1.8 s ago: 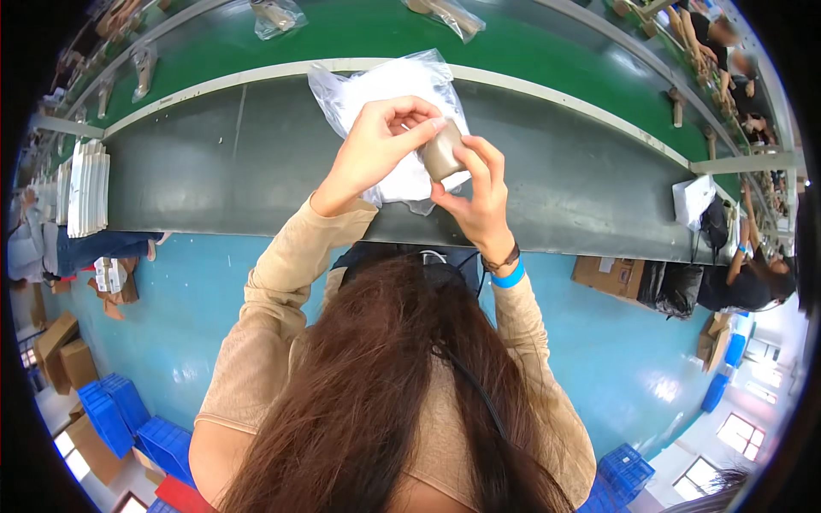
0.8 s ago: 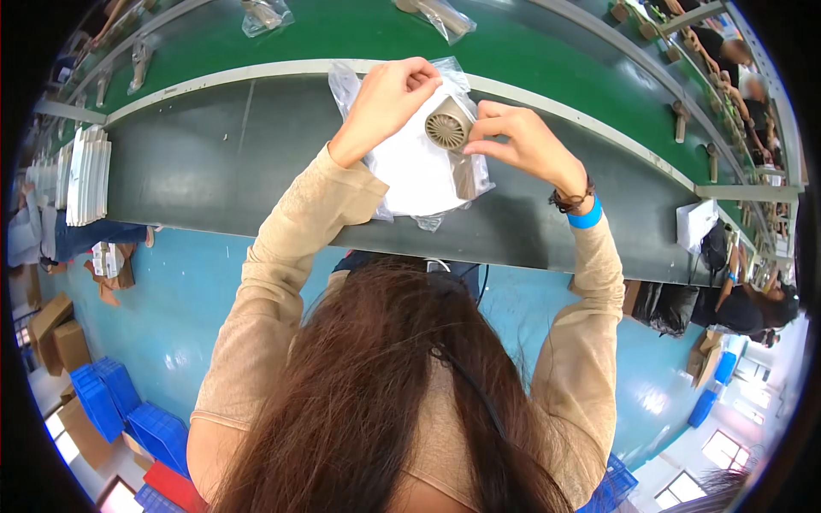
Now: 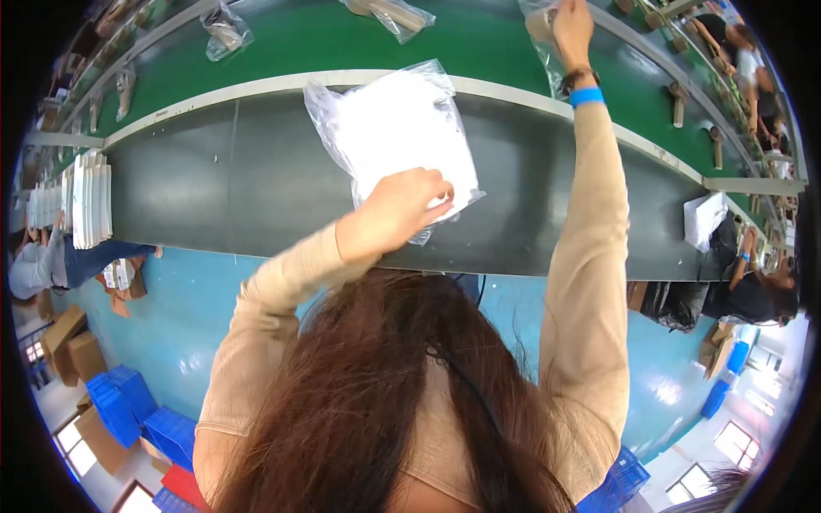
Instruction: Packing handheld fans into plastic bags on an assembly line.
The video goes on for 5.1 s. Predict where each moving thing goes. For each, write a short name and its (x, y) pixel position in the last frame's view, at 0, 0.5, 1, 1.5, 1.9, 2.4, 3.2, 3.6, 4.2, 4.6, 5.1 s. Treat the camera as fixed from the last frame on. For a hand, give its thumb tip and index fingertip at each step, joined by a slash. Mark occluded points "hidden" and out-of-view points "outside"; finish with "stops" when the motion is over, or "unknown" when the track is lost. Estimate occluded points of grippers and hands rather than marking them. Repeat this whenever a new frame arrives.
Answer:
beige handheld fan: (546, 32) (521, 26) stops
beige handheld fan: (677, 104) (677, 104) (671, 85) (635, 66) (630, 71) (575, 152) (517, 234) (490, 220) (466, 168) (459, 171) (470, 164)
clear plastic bag: (545, 45) (523, 29) stops
clear plastic bag: hidden hidden hidden hidden hidden hidden hidden (452, 195) (455, 163) (459, 163) (472, 166)
left hand: (449, 200)/(448, 182) (415, 203)/(414, 199) (417, 212)/(413, 206) (421, 202)/(417, 201) (438, 193)/(436, 190) (451, 179)/(450, 175) (450, 191)/(450, 186) (467, 184)/(473, 180) (452, 111)/(447, 103) (455, 94)/(449, 87) (476, 101)/(471, 98)
right hand: (564, 3)/(567, 1) outside (662, 93)/(673, 106) (613, 80)/(630, 87) (616, 61)/(618, 51) (607, 143)/(580, 131) (511, 239)/(553, 223) (461, 219)/(515, 202) (451, 168)/(475, 116) (490, 153)/(487, 130) (490, 144)/(490, 143)

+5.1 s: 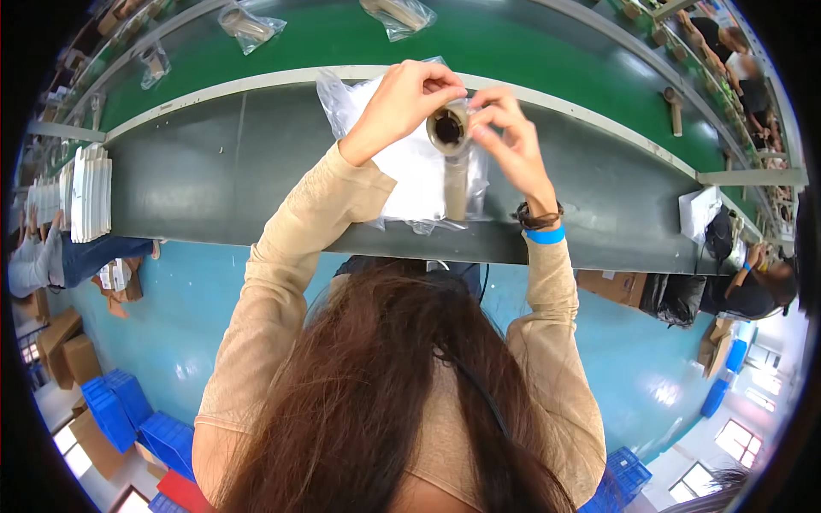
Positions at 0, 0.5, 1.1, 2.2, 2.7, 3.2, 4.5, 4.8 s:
beige handheld fan: (453, 151) (486, 114) (533, 25) (388, 5) stops
beige handheld fan: (675, 109) (675, 109) (675, 109) (656, 82) (652, 88) (565, 175) (463, 188) (445, 159)
clear plastic bag: (458, 159) (485, 118) (536, 28) (389, 7) stops
left hand: (461, 93)/(457, 91) (478, 76)/(477, 73) (425, 211)/(427, 195) (428, 212)/(423, 205) (441, 192)/(434, 185) (442, 197)/(442, 192) (450, 142)/(453, 138) (452, 118)/(452, 111)
right hand: (475, 135)/(475, 135) (524, 83)/(507, 87) (530, 3)/(537, 8) (641, 93)/(650, 73) (652, 78)/(663, 74) (589, 173)/(564, 164) (445, 175)/(486, 149) (432, 159)/(459, 119)

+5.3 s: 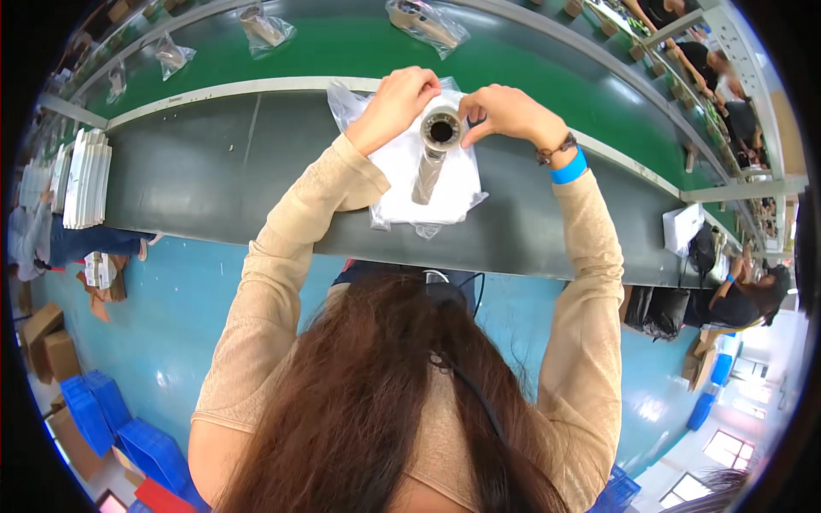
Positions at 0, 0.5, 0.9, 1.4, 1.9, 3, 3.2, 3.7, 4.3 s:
beige handheld fan: (435, 149) (439, 168) (500, 121) (529, 66) (521, 58) stops
beige handheld fan: (690, 156) (690, 156) (690, 156) (690, 156) (690, 156) (690, 156) (690, 156) (690, 156) (666, 136)
clear plastic bag: (435, 154) (443, 169) (498, 129) (529, 72) (521, 60) stops
left hand: (438, 90)/(434, 86) (439, 115)/(435, 109) (476, 74)/(475, 57) (349, 340)/(390, 335) (282, 265)/(281, 257) (446, 211)/(441, 201) (444, 206)/(439, 200) (441, 181)/(437, 178) (441, 192)/(440, 190)
right hand: (464, 145)/(471, 118) (460, 131)/(458, 138) (537, 79)/(521, 81) (536, 31)/(537, 35) (583, 26)/(583, 14) (476, 222)/(480, 208) (453, 222)/(462, 208) (489, 196)/(492, 190) (658, 147)/(663, 159)

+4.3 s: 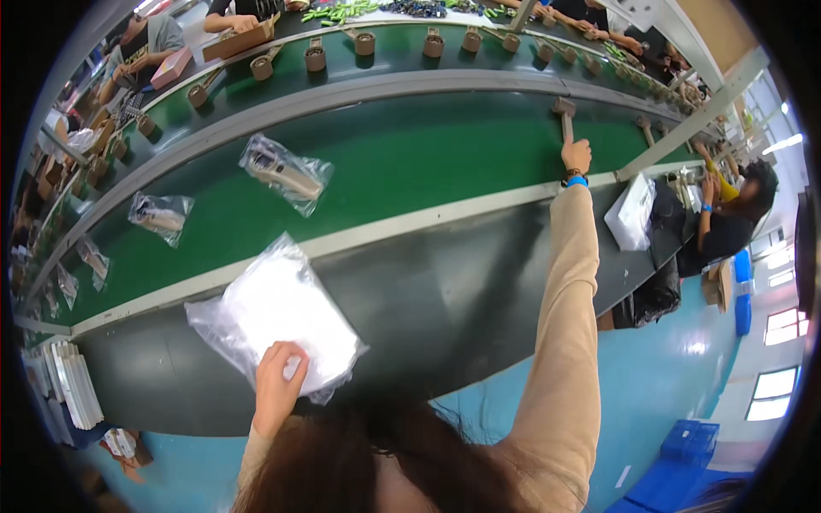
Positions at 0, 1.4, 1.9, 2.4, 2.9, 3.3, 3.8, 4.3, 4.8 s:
beige handheld fan: (566, 119) (521, 136) (418, 322) (394, 407) (408, 407) (382, 409) (353, 390) (317, 344) (332, 347)
clear plastic bag: hidden hidden hidden hidden hidden (349, 359) (336, 368) (328, 331) (342, 333)
left hand: (303, 356)/(300, 354) (336, 334)/(334, 330) (357, 341)/(355, 334) (351, 328)/(353, 320) (353, 330)/(357, 322) (354, 337)/(359, 330) (344, 336)/(356, 326) (306, 288)/(302, 280) (328, 279)/(334, 273)
right hand: (565, 132)/(578, 141) (529, 123)/(520, 121) (470, 278)/(455, 251) (432, 382)/(470, 339) (436, 391)/(476, 351) (399, 388)/(439, 345) (361, 363)/(375, 329) (350, 328)/(358, 293) (359, 281)/(366, 282)

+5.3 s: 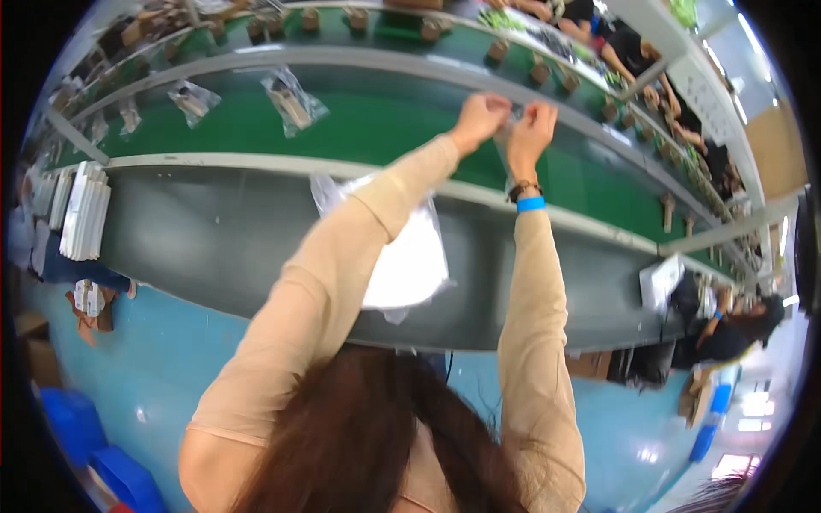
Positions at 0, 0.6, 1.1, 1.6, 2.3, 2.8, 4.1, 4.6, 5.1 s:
beige handheld fan: (512, 139) (507, 136) (483, 142) stops
beige handheld fan: (667, 212) (667, 212) (667, 212) (667, 212) (667, 212) (667, 212) (652, 212) (537, 269) (515, 334)
clear plastic bag: (511, 145) (506, 142) (484, 145) stops
left hand: (512, 116)/(510, 109) (416, 304)/(416, 290) (408, 265)/(404, 261) (417, 283)/(416, 263) (405, 289)/(406, 280) (399, 280)/(397, 273) (431, 288)/(424, 287) (431, 268)/(435, 269) (432, 276)/(430, 272)
right hand: (532, 115)/(531, 113) (512, 121)/(513, 113) (460, 270)/(463, 268) (436, 280)/(434, 278) (561, 257)/(561, 254) (637, 236)/(644, 236) (661, 208)/(669, 200) (557, 264)/(547, 252) (493, 330)/(540, 309)

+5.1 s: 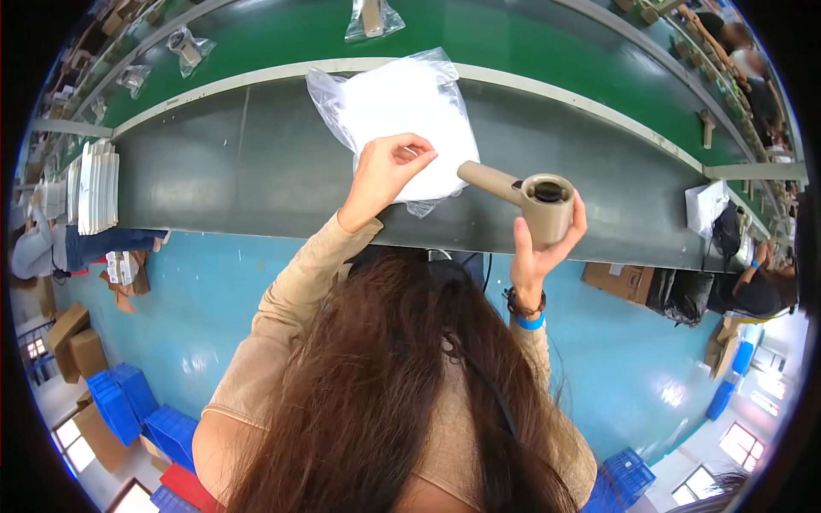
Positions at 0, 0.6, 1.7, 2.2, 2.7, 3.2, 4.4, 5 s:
beige handheld fan: (526, 198) (511, 206) (407, 147) (436, 156) (467, 81) (536, 12) (513, 4) (513, 4)
beige handheld fan: (707, 128) (707, 128) (707, 128) (707, 128) (707, 128) (707, 128) (707, 128) (667, 101)
clear plastic bag: hidden (437, 179) (411, 157) (438, 164) (468, 90) (534, 12) (512, 4) (512, 4)
left hand: (434, 156)/(432, 152) (442, 167)/(442, 161) (399, 97)/(396, 99) (429, 112)/(426, 110) (505, 53)/(504, 47) (432, 203)/(432, 180) (416, 164)/(415, 156) (419, 190)/(420, 184)
right hand: (516, 218)/(572, 192) (489, 225)/(554, 206) (430, 150)/(427, 126) (445, 128)/(448, 127) (448, 107)/(484, 50) (525, 25)/(546, 1) (641, 116)/(644, 114) (655, 89)/(667, 84)

